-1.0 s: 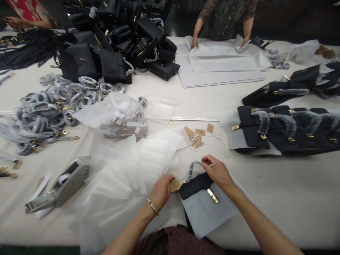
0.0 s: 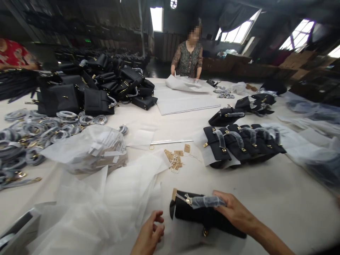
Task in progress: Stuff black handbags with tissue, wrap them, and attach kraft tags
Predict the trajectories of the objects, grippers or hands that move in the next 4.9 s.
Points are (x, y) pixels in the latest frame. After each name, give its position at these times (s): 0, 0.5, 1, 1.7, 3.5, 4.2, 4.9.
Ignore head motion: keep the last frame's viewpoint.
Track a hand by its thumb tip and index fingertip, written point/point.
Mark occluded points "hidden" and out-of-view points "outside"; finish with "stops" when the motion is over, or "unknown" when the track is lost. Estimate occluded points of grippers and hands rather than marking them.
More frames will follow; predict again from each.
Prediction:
black handbag with wrapped handle: (207, 212) (209, 147) (195, 149) (209, 139) (207, 141) stops
black handbag with wrapped handle: (225, 117) (225, 117) (225, 117) (225, 117) (225, 117) (225, 117) (221, 111)
left hand: (165, 224)/(164, 214) (180, 221)/(180, 206) (199, 164)/(193, 154) (211, 152)/(203, 139) (154, 152)/(155, 144) (157, 149)/(156, 141) (157, 149)/(156, 140)
right hand: (212, 201)/(222, 206) (214, 143)/(216, 150) (199, 150)/(198, 150) (209, 138)/(211, 138) (178, 172)/(180, 160) (237, 108)/(239, 116) (233, 102)/(233, 102)

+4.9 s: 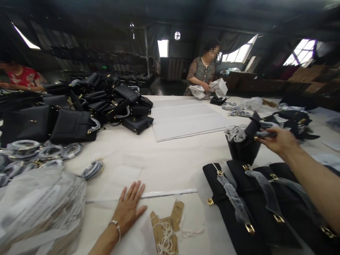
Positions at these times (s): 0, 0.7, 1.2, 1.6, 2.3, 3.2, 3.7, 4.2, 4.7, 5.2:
black handbag with wrapped handle: (245, 142) outside outside outside outside outside hidden outside hidden hidden

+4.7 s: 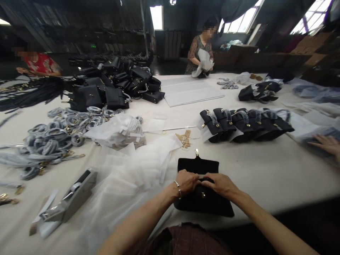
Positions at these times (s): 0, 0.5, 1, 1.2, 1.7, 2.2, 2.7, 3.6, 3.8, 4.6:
black handbag with wrapped handle: (203, 191) (202, 198) (203, 199) (204, 196) (202, 200) (202, 195) stops
white wrapping sheet: hidden hidden hidden hidden (142, 221) (142, 221) (147, 223) (179, 180) (207, 195) (207, 208)
left hand: (200, 181)/(196, 181) (199, 178)/(197, 178) (207, 208)/(202, 186) (208, 209)/(203, 187) (209, 217)/(202, 184) (178, 198)/(177, 191) (141, 212)/(138, 206) (171, 168)/(170, 170) (201, 173)/(200, 170) (200, 194)/(197, 186)
right hand: (202, 183)/(202, 180) (200, 179)/(204, 185) (203, 176)/(206, 182) (210, 171)/(208, 171) (196, 198)/(198, 180) (198, 199)/(197, 183) (197, 198)/(198, 183) (209, 189)/(212, 172) (214, 189)/(211, 172) (219, 195)/(225, 188)

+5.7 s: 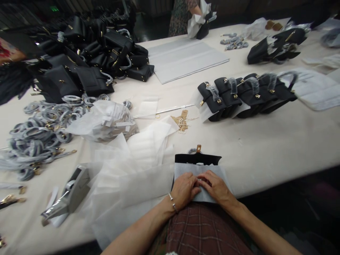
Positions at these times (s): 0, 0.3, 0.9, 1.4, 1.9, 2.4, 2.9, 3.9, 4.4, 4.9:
black handbag with wrapped handle: (199, 177) (199, 177) (199, 177) (199, 177) (200, 180) (202, 183) stops
white wrapping sheet: (201, 181) (200, 180) (203, 181) (205, 181) (204, 186) stops
pile of white wrapping sheets: (133, 174) (133, 174) (133, 174) (133, 174) (133, 174) (133, 174) (133, 174) (133, 174) (136, 174) (138, 151)
left hand: (199, 190)/(197, 187) (197, 185)/(197, 184) (199, 180)/(196, 177) (202, 184)/(199, 179) (206, 182)/(200, 172) (203, 190)/(196, 180) (205, 189)/(196, 181) (205, 193)/(201, 185) (133, 213)/(125, 199) (139, 173)/(133, 161)
right hand: (200, 180)/(198, 179) (199, 181)/(199, 181) (204, 179)/(204, 180) (206, 152)/(207, 144) (202, 172)/(199, 172) (205, 180)/(205, 180) (205, 186)/(199, 183) (201, 180)/(203, 185) unknown

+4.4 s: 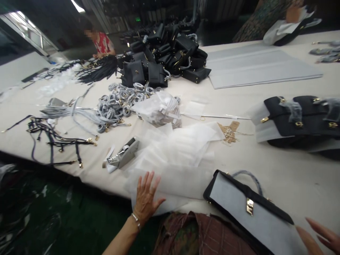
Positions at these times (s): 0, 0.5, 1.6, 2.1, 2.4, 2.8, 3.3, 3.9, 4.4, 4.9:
black handbag with wrapped handle: (249, 210) (249, 210) (257, 193) (252, 190) (261, 193) stops
white wrapping sheet: (247, 215) (247, 215) (247, 206) hidden hidden hidden hidden hidden hidden hidden
pile of white wrapping sheets: (173, 163) (176, 143) (170, 148) stops
kraft tag with string: hidden hidden hidden hidden (230, 136) (239, 138) (256, 163) (270, 206) outside (272, 242)
left hand: (165, 194)/(162, 178) (173, 163)/(171, 150) (216, 187)/(218, 167) (231, 147)/(232, 145) (229, 144)/(230, 144) (249, 134)/(243, 135) (264, 138)/(257, 137) (317, 211)/(326, 180) (285, 228)/(292, 219) (264, 192)/(271, 193)

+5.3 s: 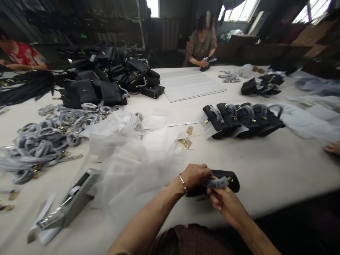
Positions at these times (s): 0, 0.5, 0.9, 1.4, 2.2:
kraft tag with string: (219, 214) (214, 208) (201, 200) (196, 180) (179, 168)
left hand: (210, 179)/(210, 178) (204, 171)/(200, 174) (204, 173)/(198, 175) (195, 186)/(193, 181) (174, 164)/(170, 157)
right hand: (211, 184)/(208, 178) (208, 198)/(208, 197) (203, 192)/(205, 195) (201, 182)/(204, 185) (199, 177)/(197, 175)

